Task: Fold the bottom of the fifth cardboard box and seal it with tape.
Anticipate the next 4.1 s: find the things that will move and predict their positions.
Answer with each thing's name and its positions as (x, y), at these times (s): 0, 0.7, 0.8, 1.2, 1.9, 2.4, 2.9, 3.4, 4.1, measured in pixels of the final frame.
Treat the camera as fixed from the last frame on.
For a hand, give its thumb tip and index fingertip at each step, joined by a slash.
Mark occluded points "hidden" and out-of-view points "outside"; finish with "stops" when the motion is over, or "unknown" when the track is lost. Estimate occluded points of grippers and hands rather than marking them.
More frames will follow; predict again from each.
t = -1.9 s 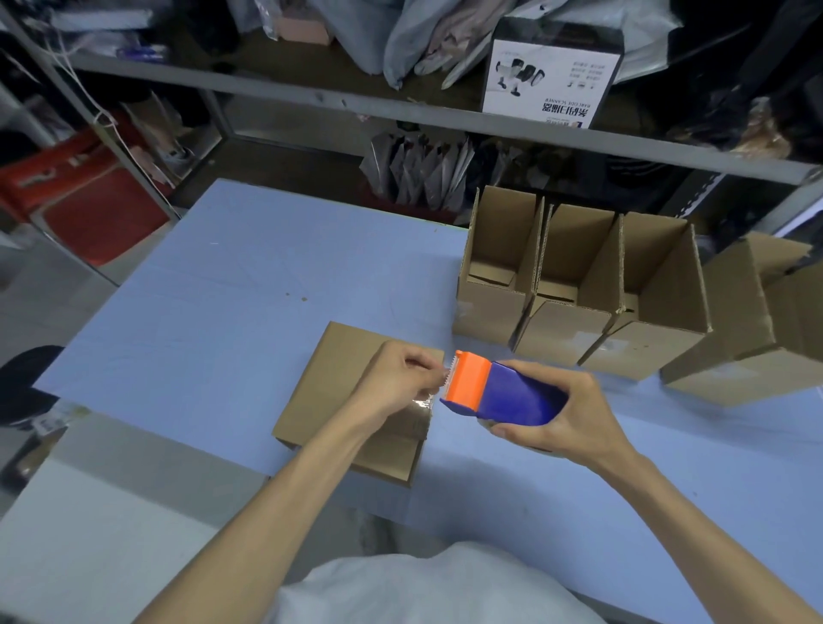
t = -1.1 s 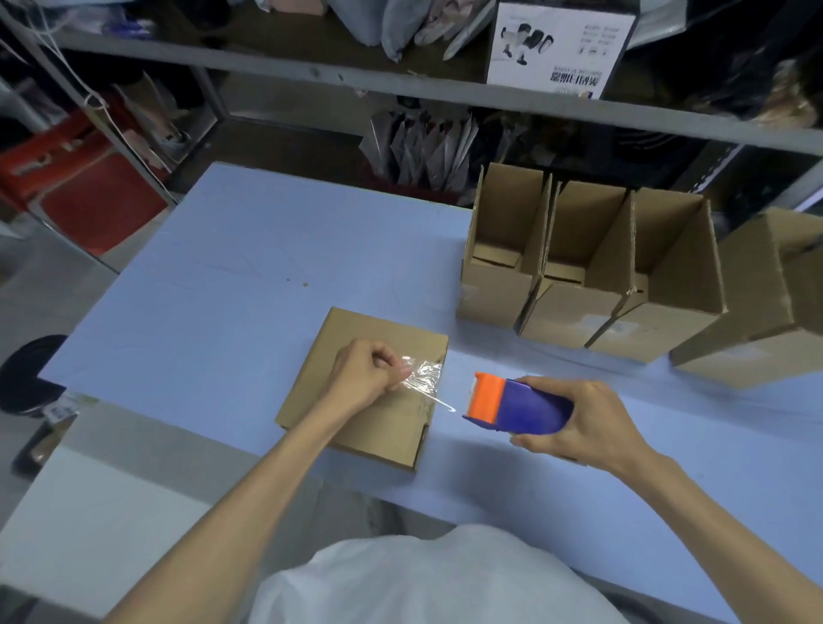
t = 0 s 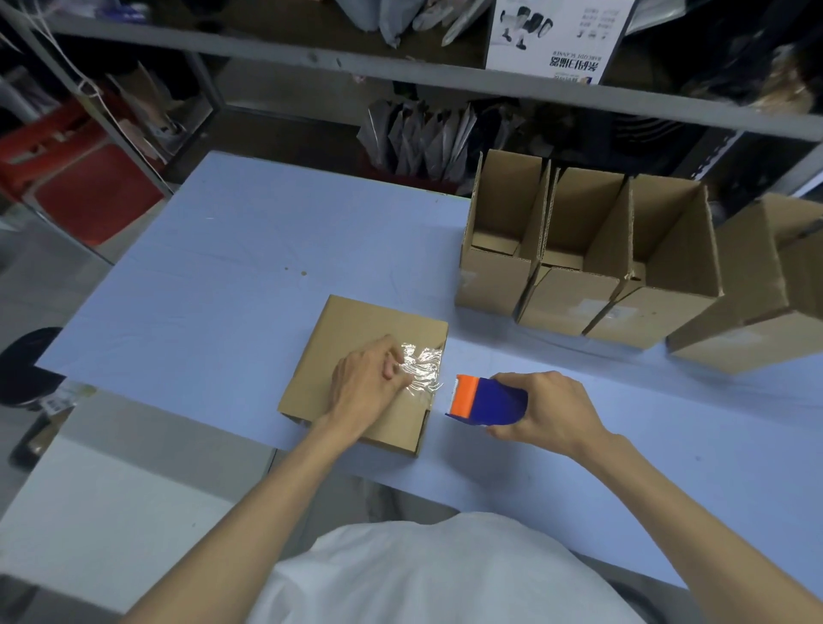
small brown cardboard box: (365, 374) (367, 369) (365, 368) (378, 363) (412, 352) (403, 360) (400, 352) (401, 346) (406, 344)
orange and blue tape dispenser: (490, 401) (490, 385) (493, 364) (512, 361) (511, 374) stops
left hand: (414, 376)/(399, 366) (423, 389)/(441, 388) (428, 386)/(440, 382) (448, 349)/(438, 304) (393, 336)/(346, 318) (376, 319)/(338, 320) (407, 323)/(399, 317) (392, 315)/(391, 303) (396, 351)/(390, 294)
right hand: (486, 430)/(488, 383) (476, 408)/(493, 361) (492, 386)/(501, 339) (466, 368)/(480, 350) (414, 336)/(466, 290) (406, 331)/(458, 295) (411, 325)/(412, 327) (414, 310)/(414, 298) (430, 347)/(407, 289)

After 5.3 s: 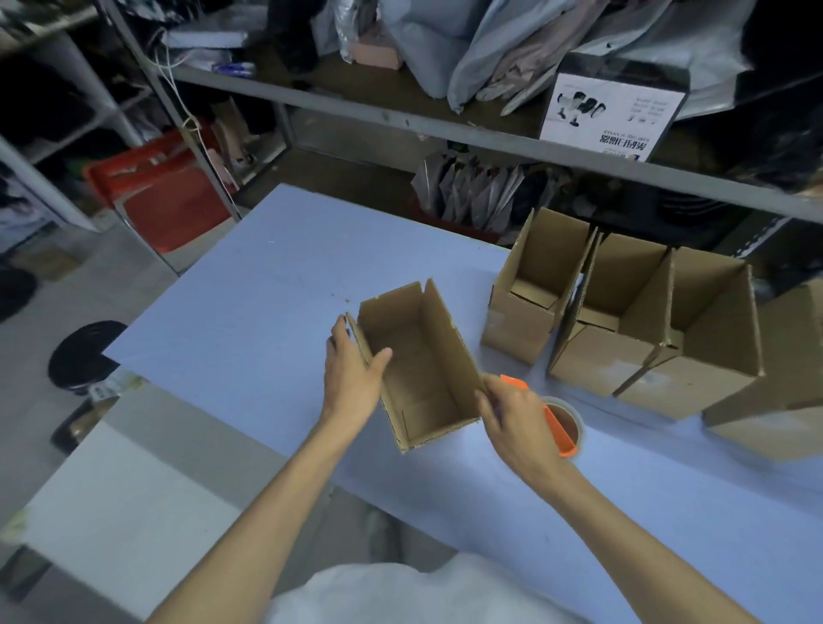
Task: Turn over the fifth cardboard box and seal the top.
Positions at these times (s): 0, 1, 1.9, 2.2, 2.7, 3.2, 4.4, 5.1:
small brown cardboard box: (414, 365) (419, 373) (415, 415) (418, 417) (411, 412) stops
orange and blue tape dispenser: (548, 419) (548, 419) (548, 419) (548, 419) (541, 403) (553, 412) (555, 423) (553, 414)
left hand: (386, 349)/(356, 323) (387, 387)/(395, 376) (443, 387)/(457, 365) (479, 398)/(492, 394) (481, 424)/(481, 367) (494, 386)/(507, 352) (495, 399)/(503, 405) (457, 408)/(476, 415)
right hand: (483, 392)/(482, 408) (435, 408)/(500, 349) (464, 411)/(465, 400) (473, 422)/(474, 425) (508, 430)/(536, 421) (548, 451)/(563, 436) (528, 479)/(552, 439) (517, 453)/(544, 411)

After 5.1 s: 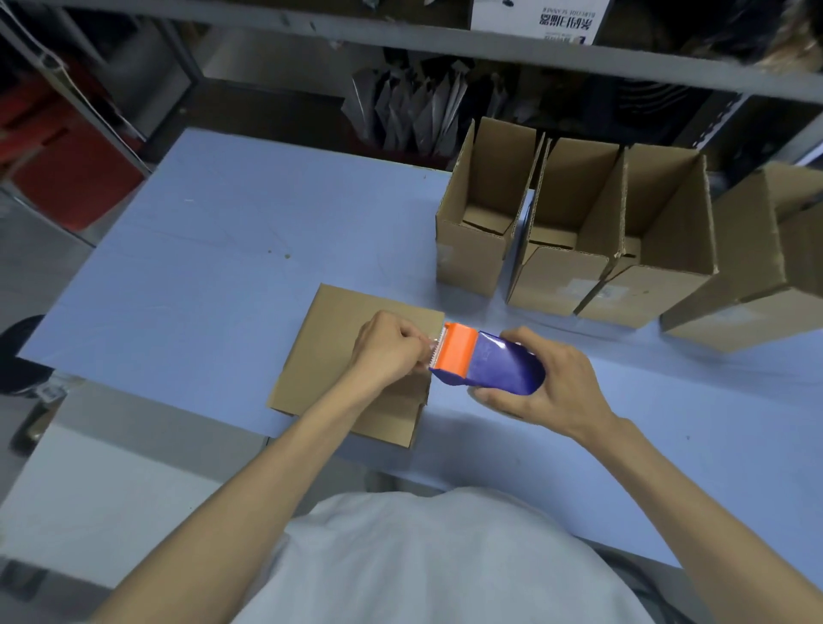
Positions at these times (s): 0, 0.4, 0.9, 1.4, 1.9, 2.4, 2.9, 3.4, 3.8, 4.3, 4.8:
orange and blue tape dispenser: (487, 360) (509, 364) (508, 379) (497, 373) (487, 368) (482, 367) (457, 365) (524, 366) (509, 351) (499, 332) (495, 338)
left hand: (409, 355)/(429, 360) (427, 340)/(427, 348) (417, 356)/(414, 365) (423, 350)/(415, 359) (419, 349)/(409, 357) (425, 349)/(398, 339) (422, 357)/(412, 346) (425, 375)/(420, 371) (445, 316)/(468, 333) (444, 316)/(460, 314) (438, 320)/(442, 326)
right hand: (474, 393)/(498, 345) (500, 398)/(516, 351) (506, 411)/(517, 365) (489, 401)/(506, 359) (482, 393)/(496, 349) (477, 389)/(491, 348) (468, 373)/(480, 356) (518, 386)/(544, 361) (495, 389)/(513, 321) (485, 369)/(505, 293) (485, 379)/(499, 305)

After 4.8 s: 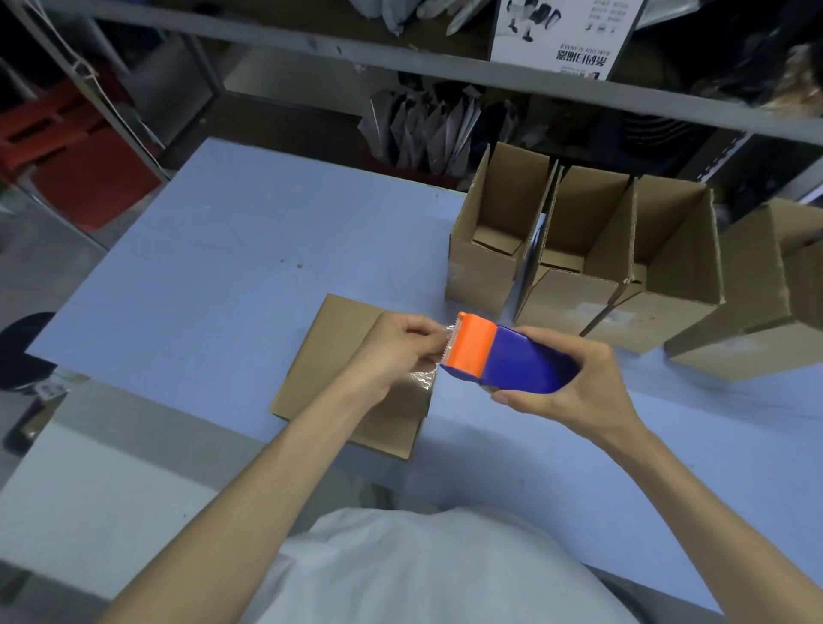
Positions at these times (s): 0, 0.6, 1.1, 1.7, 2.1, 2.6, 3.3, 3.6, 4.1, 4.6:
small brown cardboard box: (356, 376) (356, 376) (356, 376) (363, 378) (363, 378) (363, 380) (360, 375) (363, 373) (394, 343) (403, 364)
orange and blue tape dispenser: (509, 356) (513, 378) (523, 414) (511, 419) (499, 417) (453, 407) (502, 360) (524, 366) stops
left hand: (450, 336)/(454, 342) (402, 334)/(397, 342) (413, 376)/(402, 379) (415, 391)/(403, 391) (416, 385)/(370, 364) (413, 390)/(387, 376) (419, 396)/(429, 395) (428, 352)/(445, 335) (436, 275)/(418, 260) (403, 363)/(337, 327)
right hand: (497, 396)/(513, 324) (499, 419)/(512, 362) (520, 449)/(524, 391) (509, 451)/(514, 407) (496, 445)/(504, 404) (458, 426)/(472, 398) (510, 374)/(514, 341) (519, 380)/(519, 349) (475, 367)/(464, 400) (400, 369)/(453, 308)

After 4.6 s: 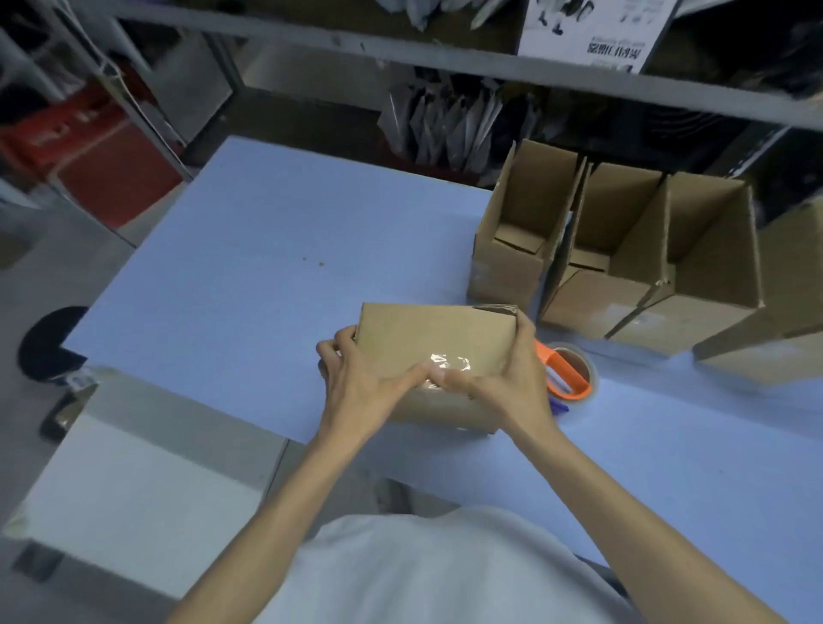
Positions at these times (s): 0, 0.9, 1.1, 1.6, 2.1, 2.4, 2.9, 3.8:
small brown cardboard box: (431, 367) (433, 375) (436, 369) (438, 362) (437, 363) (435, 366) (421, 360) (389, 198)
left hand: (430, 365)/(363, 328) (429, 323)/(401, 288) (429, 338)/(430, 334) (424, 330)/(433, 308) (429, 322)/(428, 309) (418, 308)/(427, 312) (386, 287)/(407, 287) (349, 218)/(348, 202)
right hand: (429, 372)/(482, 311) (436, 345)/(442, 334) (442, 327)/(447, 330) (440, 347)/(451, 306) (428, 337)/(446, 313) (436, 318)/(451, 326) (483, 278)/(487, 254) (432, 228)/(449, 158)

